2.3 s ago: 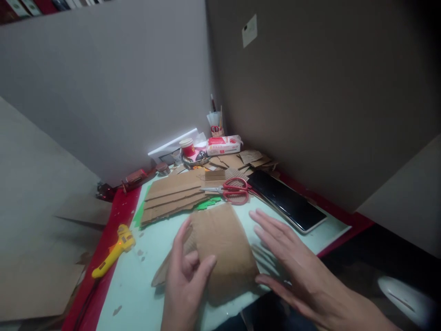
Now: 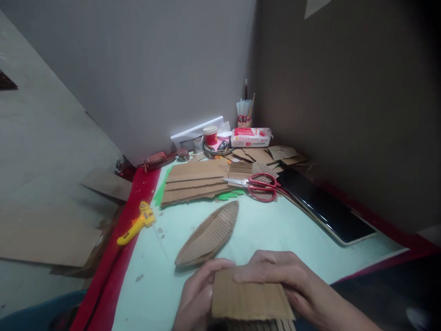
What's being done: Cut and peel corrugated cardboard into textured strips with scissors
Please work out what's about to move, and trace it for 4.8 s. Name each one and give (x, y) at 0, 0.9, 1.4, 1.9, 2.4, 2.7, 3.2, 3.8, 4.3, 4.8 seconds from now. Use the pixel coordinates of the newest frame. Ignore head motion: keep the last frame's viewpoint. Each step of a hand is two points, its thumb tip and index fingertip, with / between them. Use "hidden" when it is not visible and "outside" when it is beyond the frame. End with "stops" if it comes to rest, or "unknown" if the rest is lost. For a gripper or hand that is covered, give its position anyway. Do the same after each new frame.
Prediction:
rectangular corrugated cardboard piece: (249, 299) (207, 218) (212, 234) (224, 247) (218, 262) (207, 246) (210, 243) (209, 240) (209, 238) (213, 237)
cardboard boat hull: (208, 236) (208, 236) (214, 225) (219, 217) (229, 222) (229, 248) (230, 227) (222, 235) (224, 232) (214, 248)
left hand: (228, 278)/(233, 268) (201, 230)/(196, 203) (184, 235)/(190, 209) (201, 235)/(215, 221) (203, 242)/(212, 231) (206, 243)/(213, 232) (204, 239)/(212, 230) (191, 260)/(199, 260) (197, 255)/(203, 263) (197, 255)/(205, 260)
right hand: (263, 282)/(230, 285) (206, 204)/(206, 204) (213, 209)/(209, 213) (230, 202)/(224, 202) (241, 281)/(226, 232) (233, 244)/(203, 228) (226, 245)/(208, 226) (224, 241)/(210, 220) (228, 238)/(209, 223) (221, 241)/(214, 220)

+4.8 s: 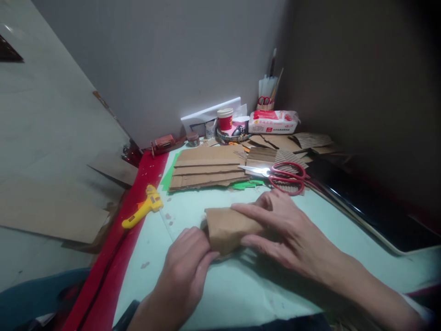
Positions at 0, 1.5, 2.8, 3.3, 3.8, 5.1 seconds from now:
rectangular corrugated cardboard piece: (231, 229) (233, 224) (246, 210) (245, 213) (245, 215) (238, 213)
cardboard boat hull: (231, 241) (226, 233) (229, 209) (227, 207) (225, 205) (228, 209)
left hand: (210, 248)/(221, 255) (208, 229)/(198, 205) (206, 183)/(205, 173) unknown
right hand: (242, 235)/(232, 210) (237, 230)/(218, 207) (248, 223)/(239, 174) unknown

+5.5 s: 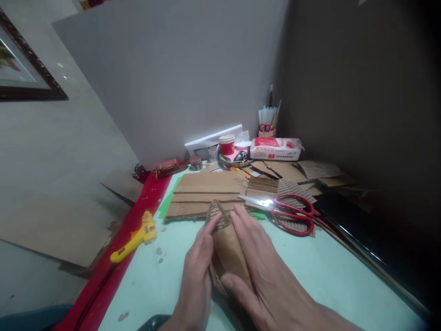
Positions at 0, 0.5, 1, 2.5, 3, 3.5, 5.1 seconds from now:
rectangular corrugated cardboard piece: (229, 256) (220, 254) (216, 256) (223, 261) (207, 252) (201, 244) (197, 254)
cardboard boat hull: (224, 257) (228, 283) (224, 281) hidden hidden (211, 269) (211, 269)
red-handled scissors: (281, 210) (281, 210) (281, 210) (281, 210) (281, 210) (276, 207) (231, 234)
left hand: (212, 228)/(219, 215) (207, 232)/(213, 222) (206, 234)/(215, 223) (215, 264)/(208, 235) (203, 241)/(187, 220) (199, 241)/(190, 215) (190, 276)/(202, 247)
right hand: (223, 278)/(235, 215) (234, 242)/(230, 212) (229, 264)/(215, 233) (263, 246)/(253, 210) (225, 288)/(212, 273) (282, 208)/(277, 212) (206, 263)/(217, 225)

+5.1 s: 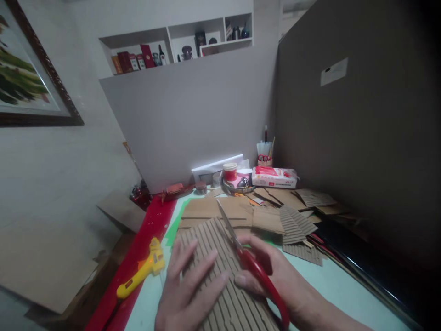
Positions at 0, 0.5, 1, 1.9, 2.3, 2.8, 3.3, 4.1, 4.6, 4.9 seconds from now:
rectangular corrugated cardboard piece: (220, 280) (187, 270) (162, 262) (169, 262) (173, 263) (174, 263) (180, 266) (192, 271) (197, 275) (201, 279)
red-handled scissors: (248, 260) (257, 245) (243, 275) (247, 273) (251, 278) (251, 278) (255, 278) stops
right hand: (234, 286)/(234, 251) (238, 265)/(242, 248) (250, 312)/(238, 285) (249, 309)/(243, 295) (246, 292)/(244, 290) (242, 300)/(245, 297) (237, 294)/(260, 317) (233, 301)/(264, 304) (230, 312)/(260, 303) (229, 300)/(259, 306)

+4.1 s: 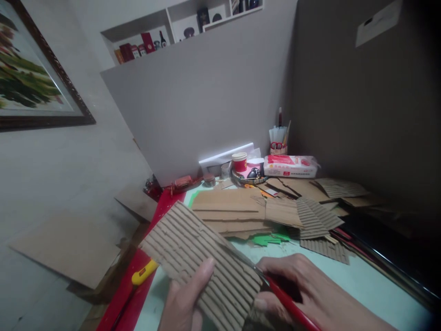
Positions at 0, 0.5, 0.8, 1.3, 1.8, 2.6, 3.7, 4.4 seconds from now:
rectangular corrugated cardboard piece: (202, 264) (207, 268) (211, 271) (215, 273) (218, 276) hidden (223, 283) (229, 285)
red-handled scissors: (270, 282) (269, 283) (270, 286) (270, 284) (276, 286) (274, 292) stops
left hand: (207, 255)/(200, 242) (196, 249)/(182, 233) (204, 252)/(189, 237) unknown
right hand: (245, 300)/(280, 304) (242, 313)/(275, 303) (240, 300)/(275, 305) (240, 309)/(268, 306) (241, 295)/(279, 311) (240, 299)/(270, 316) (247, 306)/(264, 313) (247, 309)/(262, 309)

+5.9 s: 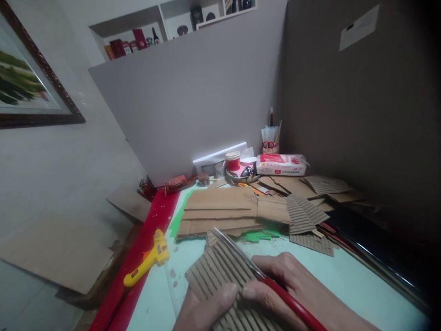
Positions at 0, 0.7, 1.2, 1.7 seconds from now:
rectangular corrugated cardboard piece: (226, 290) (225, 305) (209, 287) (194, 271)
red-handled scissors: (269, 281) (308, 231) (279, 269) (281, 249)
left hand: (230, 278)/(227, 251) (215, 289)/(217, 256) unknown
right hand: (234, 288)/(266, 306) (266, 234)/(269, 228) (254, 296)/(265, 281) (253, 249)/(257, 245)

